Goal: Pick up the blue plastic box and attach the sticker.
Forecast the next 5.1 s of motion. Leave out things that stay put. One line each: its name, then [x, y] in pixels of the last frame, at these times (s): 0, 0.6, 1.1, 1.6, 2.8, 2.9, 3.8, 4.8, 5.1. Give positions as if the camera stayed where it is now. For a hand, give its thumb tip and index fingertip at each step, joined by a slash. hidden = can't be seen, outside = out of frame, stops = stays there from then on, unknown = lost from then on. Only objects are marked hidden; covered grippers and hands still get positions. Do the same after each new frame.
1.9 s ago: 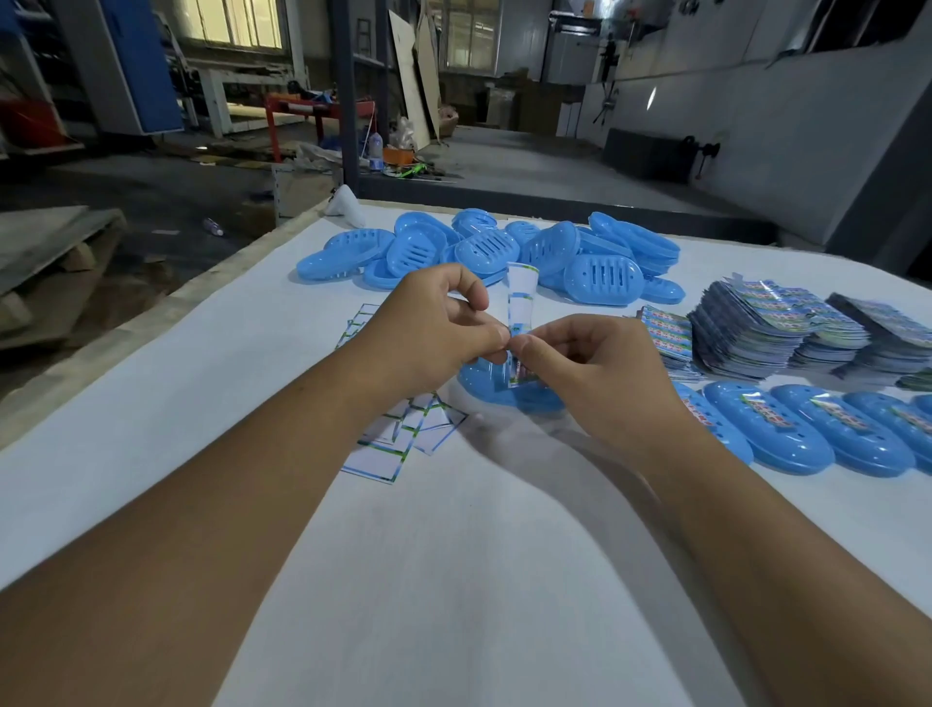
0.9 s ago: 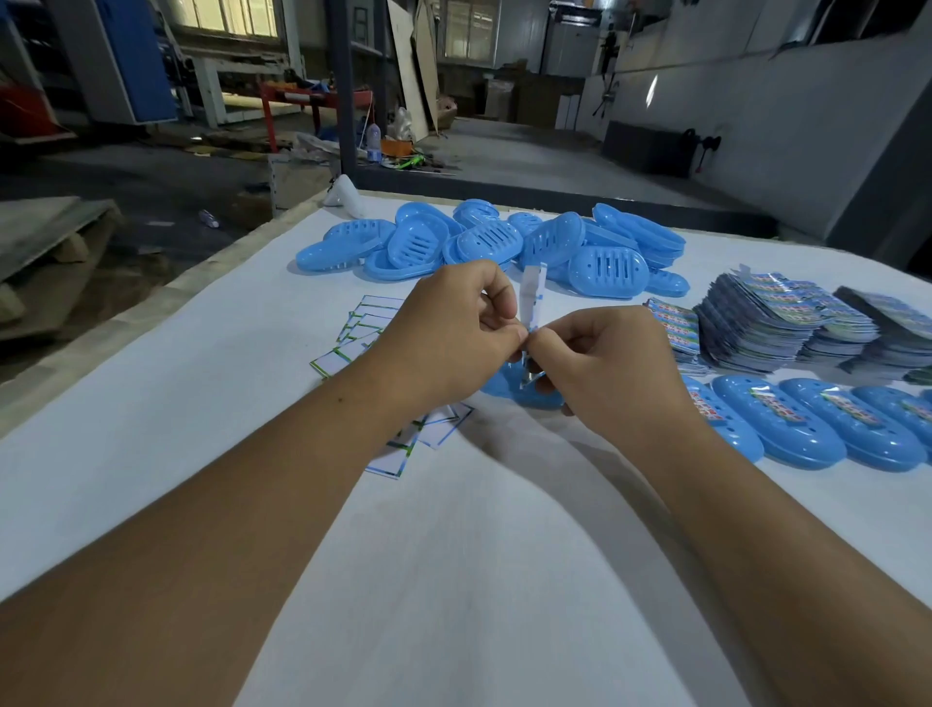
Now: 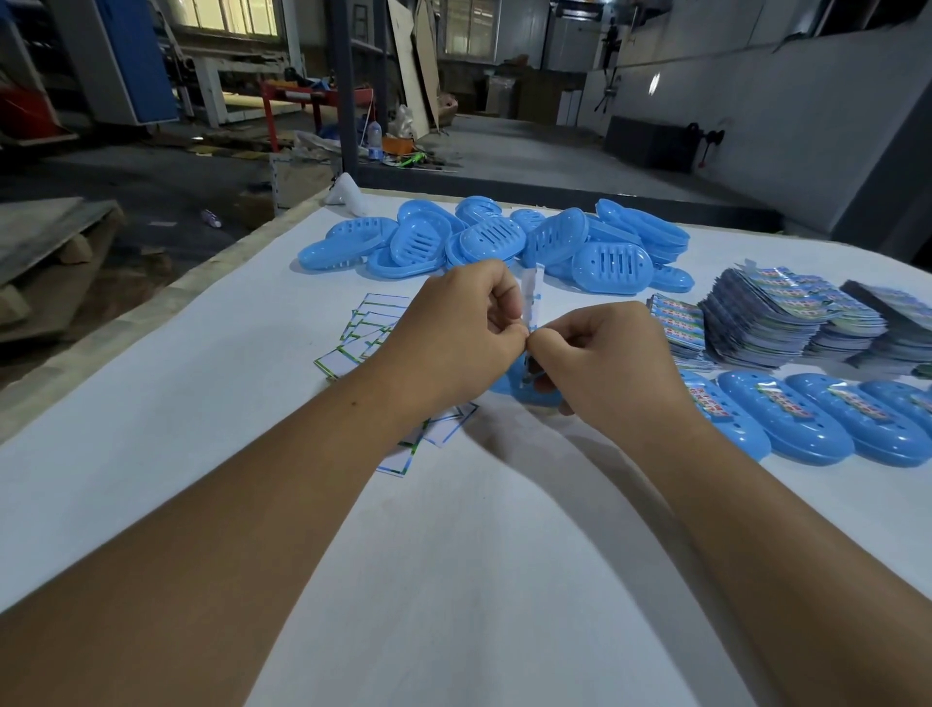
mostly used white sticker sheet: [532, 316] [529, 304] [504, 306] [478, 307] hidden hidden hidden [372, 373] [372, 373]
small colorful sticker: hidden [546, 318] [557, 322] [576, 318] [538, 323] [537, 322] [542, 323] [535, 355] [538, 351]
small colorful sticker: hidden [532, 347] [506, 341] [476, 344] hidden hidden hidden hidden hidden
left hand: [519, 326]/[514, 319] [514, 315]/[510, 298] [488, 307]/[469, 282] [454, 310]/[440, 282] [538, 319]/[534, 338] [534, 316]/[533, 335] [525, 306]/[508, 331] [519, 350]/[506, 358] [528, 345]/[503, 358]
right hand: [542, 337]/[531, 362] [565, 322]/[550, 338] [574, 326]/[564, 340] [601, 321]/[579, 336] [551, 319]/[550, 342] [548, 321]/[545, 341] [565, 323]/[568, 350] [551, 345]/[568, 372] [552, 345]/[572, 372]

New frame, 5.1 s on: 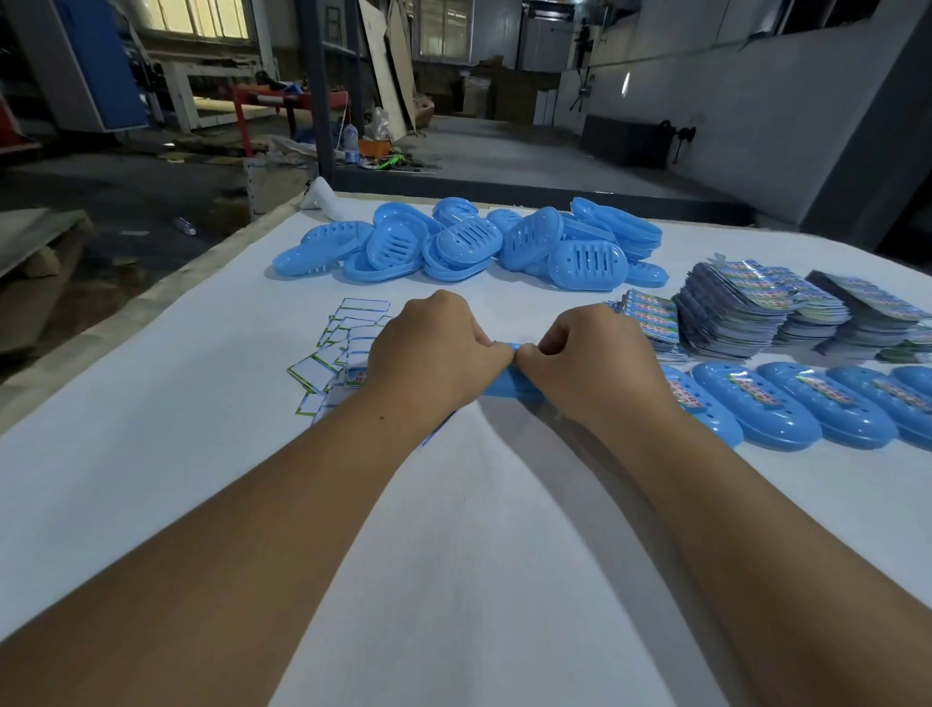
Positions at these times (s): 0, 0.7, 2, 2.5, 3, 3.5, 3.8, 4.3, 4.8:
blue plastic soap box: [513, 376] [513, 376] [584, 419] [617, 417] hidden hidden hidden [638, 419] [638, 419]
mostly used white sticker sheet: [349, 379] [349, 379] hidden hidden [399, 341] [405, 344] [406, 345] hidden hidden
small colorful sticker: [515, 350] [514, 349] hidden hidden hidden hidden hidden [656, 394] [656, 394]
left hand: [505, 344]/[481, 358] [512, 337]/[481, 346] [489, 303]/[467, 314] [482, 303]/[460, 316] [400, 329]/[364, 317] [398, 343]/[373, 302] [381, 337]/[371, 313] [452, 297]/[444, 295] [453, 296]/[443, 296]
right hand: [530, 344]/[550, 370] [526, 342]/[558, 364] [529, 390]/[556, 360] [565, 383]/[583, 346] [556, 371]/[550, 335] [538, 361]/[529, 332] [538, 354]/[532, 330] [563, 286]/[599, 251] [570, 265]/[597, 264]

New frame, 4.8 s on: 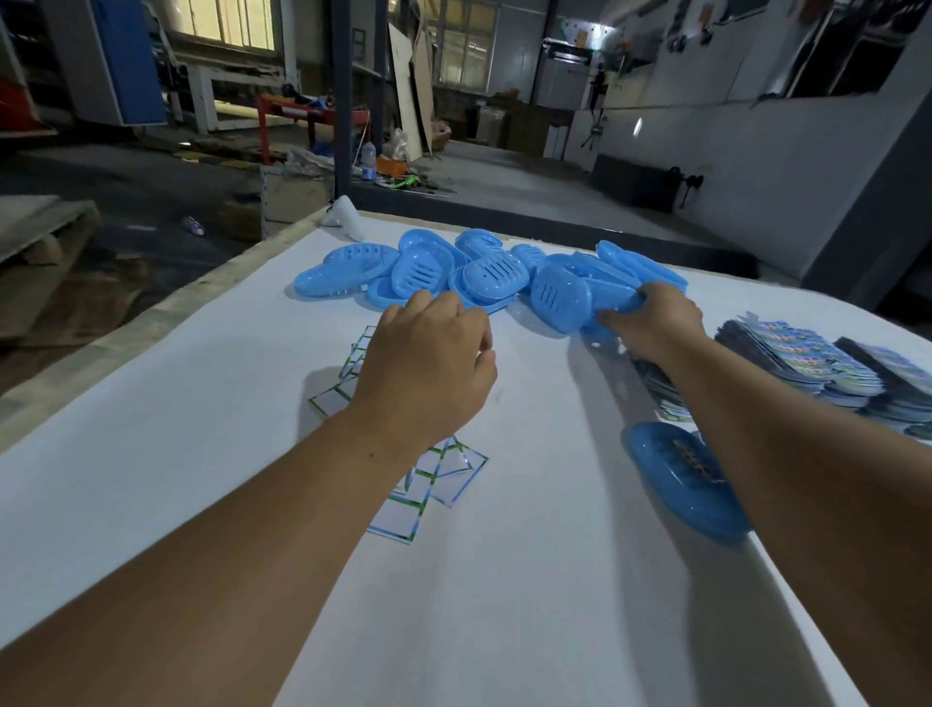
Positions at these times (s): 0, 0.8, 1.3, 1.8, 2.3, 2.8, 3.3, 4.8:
blue plastic soap box: [613, 297] [563, 387] [552, 409] [548, 412] [555, 418] stops
mostly used white sticker sheet: hidden hidden hidden [435, 377] [464, 340] [547, 324] [552, 316] [489, 324]
small colorful sticker: hidden hidden hidden hidden [443, 376] [532, 367] [540, 362] [575, 365]
left hand: [490, 339]/[478, 337] [559, 422]/[545, 349] [544, 430]/[530, 365] [444, 399]/[395, 355] [449, 339]/[452, 329] [501, 337]/[473, 312] [521, 341]/[483, 318] [460, 325]/[476, 333]
right hand: [599, 310]/[625, 312] [567, 359]/[583, 332] [552, 428]/[552, 376] [537, 437]/[551, 365] [534, 377]/[542, 345] [554, 355]/[557, 324] [538, 352]/[559, 372] [583, 353]/[570, 374]

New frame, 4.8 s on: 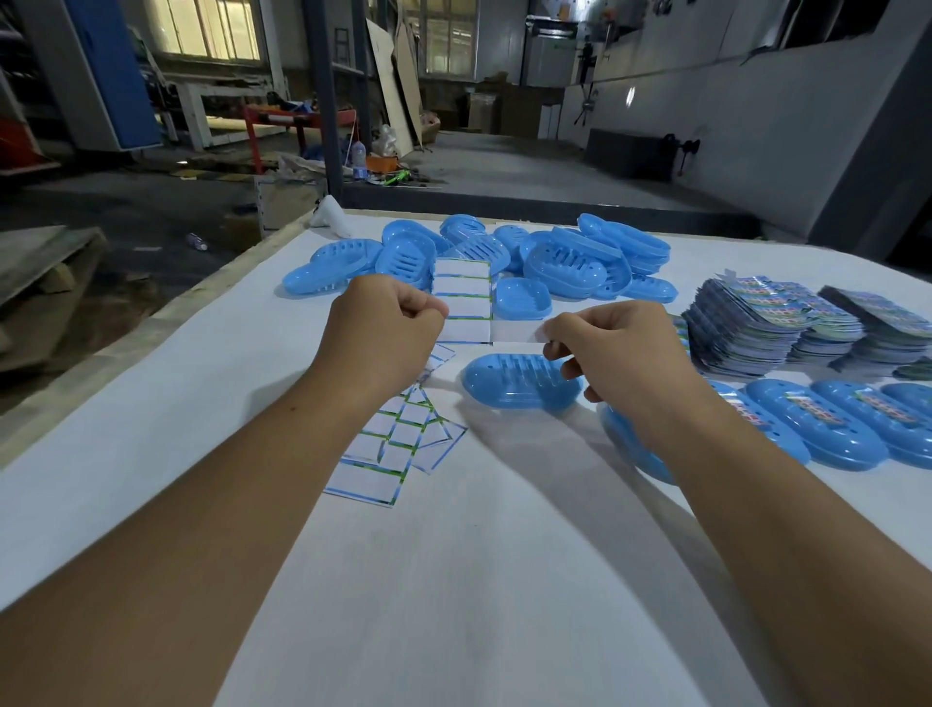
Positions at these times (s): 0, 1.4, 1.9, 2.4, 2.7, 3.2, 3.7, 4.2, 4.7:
small colorful sticker: [545, 332] [516, 330] [508, 324] [513, 337] [527, 348] [530, 364] [530, 367] hidden hidden
left hand: [433, 305]/[449, 311] [509, 324]/[502, 342] [507, 308]/[504, 326] [495, 328]/[487, 338] [510, 342]/[506, 350] [517, 353]/[509, 367] [519, 357]/[508, 366] [530, 349]/[506, 355] [523, 351]/[503, 333]
right hand: [551, 321]/[540, 342] [534, 333]/[536, 355] [517, 318]/[508, 335] [535, 329]/[545, 361] [542, 335]/[568, 368] [545, 350]/[568, 382] [543, 358]/[568, 380] [535, 345]/[567, 345] [528, 345]/[578, 343]

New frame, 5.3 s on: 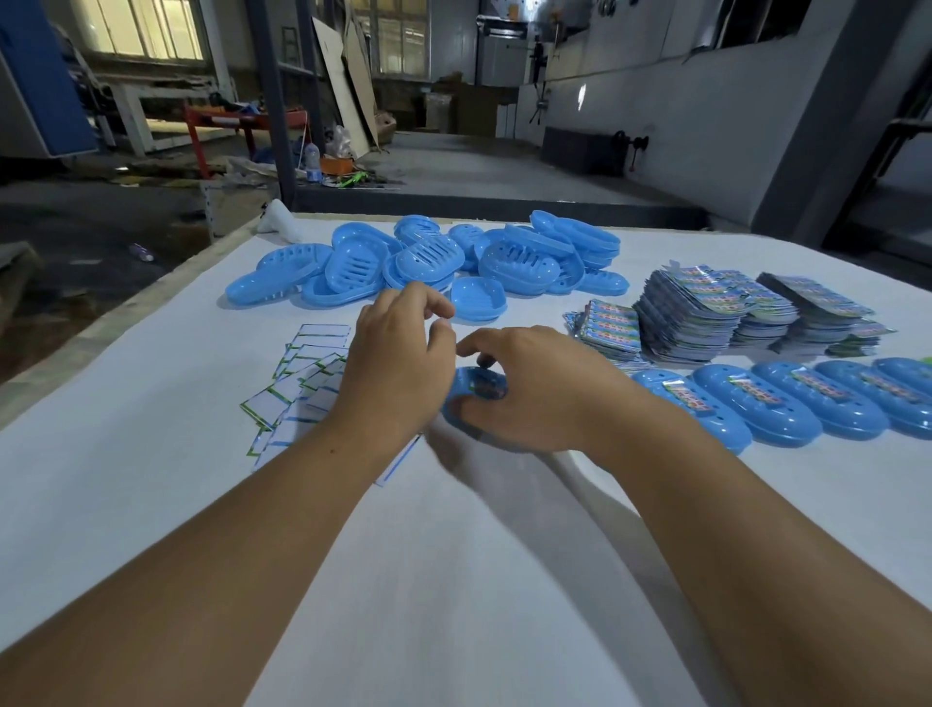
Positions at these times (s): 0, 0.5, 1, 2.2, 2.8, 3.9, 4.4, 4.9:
blue plastic soap box: [488, 404] [565, 449] [652, 444] hidden hidden [640, 434] stops
blue plastic soap box: [476, 297] [476, 297] [476, 297] [481, 294] [497, 322] [480, 384] stops
left hand: [436, 322]/[447, 311] [450, 326]/[450, 313] [451, 334]/[450, 320] [479, 317]/[485, 305] [464, 292]/[467, 303] [479, 382]/[472, 349] [479, 367]/[469, 342] [474, 347]/[468, 342]
right hand: [447, 397]/[450, 344] [488, 424]/[534, 393] [583, 400]/[565, 377] [507, 383]/[515, 387] [491, 362]/[518, 281] [613, 355]/[613, 345] [640, 325]/[630, 322] [633, 331]/[614, 334]

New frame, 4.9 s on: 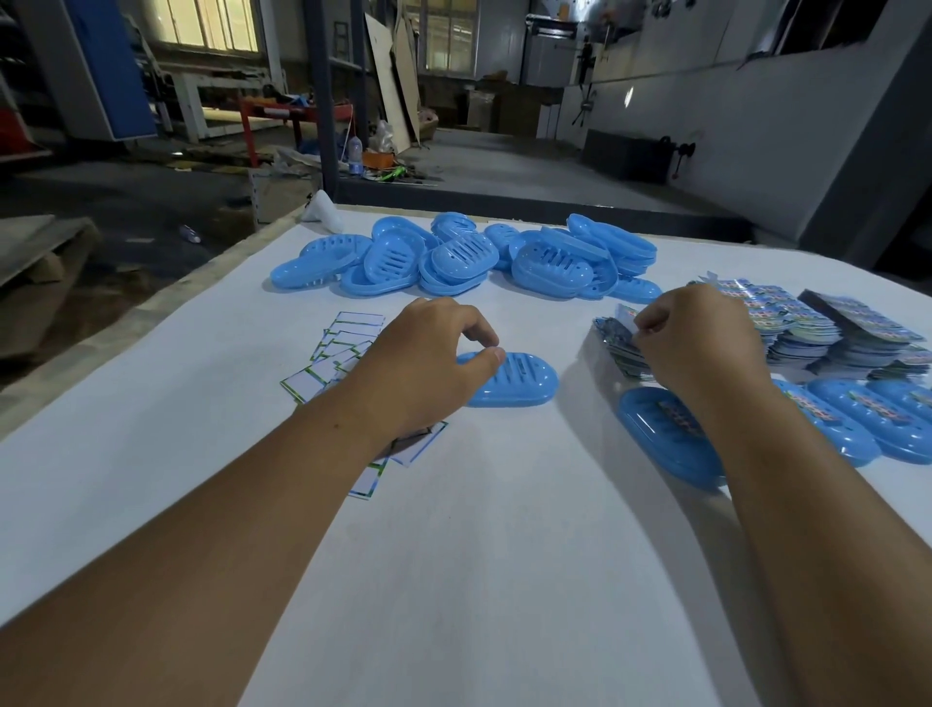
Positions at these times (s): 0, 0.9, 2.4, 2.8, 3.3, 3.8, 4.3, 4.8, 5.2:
full sheet of colorful stickers: [631, 319] [496, 329] [526, 372] [522, 358] [498, 302] [533, 331] [522, 352] [514, 367] [524, 375]
left hand: [503, 345]/[498, 339] [487, 303]/[478, 333] [505, 319]/[514, 330] [498, 314]/[511, 327] [477, 294]/[482, 320] [503, 315]/[502, 332] [481, 294]/[484, 324] [496, 307]/[500, 326] [504, 311]/[509, 324]
right hand: [663, 340]/[644, 342] [507, 309]/[515, 287] [520, 323]/[513, 346] [504, 324]/[508, 337] [540, 326]/[517, 316] [542, 293]/[571, 281] [524, 310]/[543, 302] [511, 313]/[506, 336] [524, 321]/[512, 347]

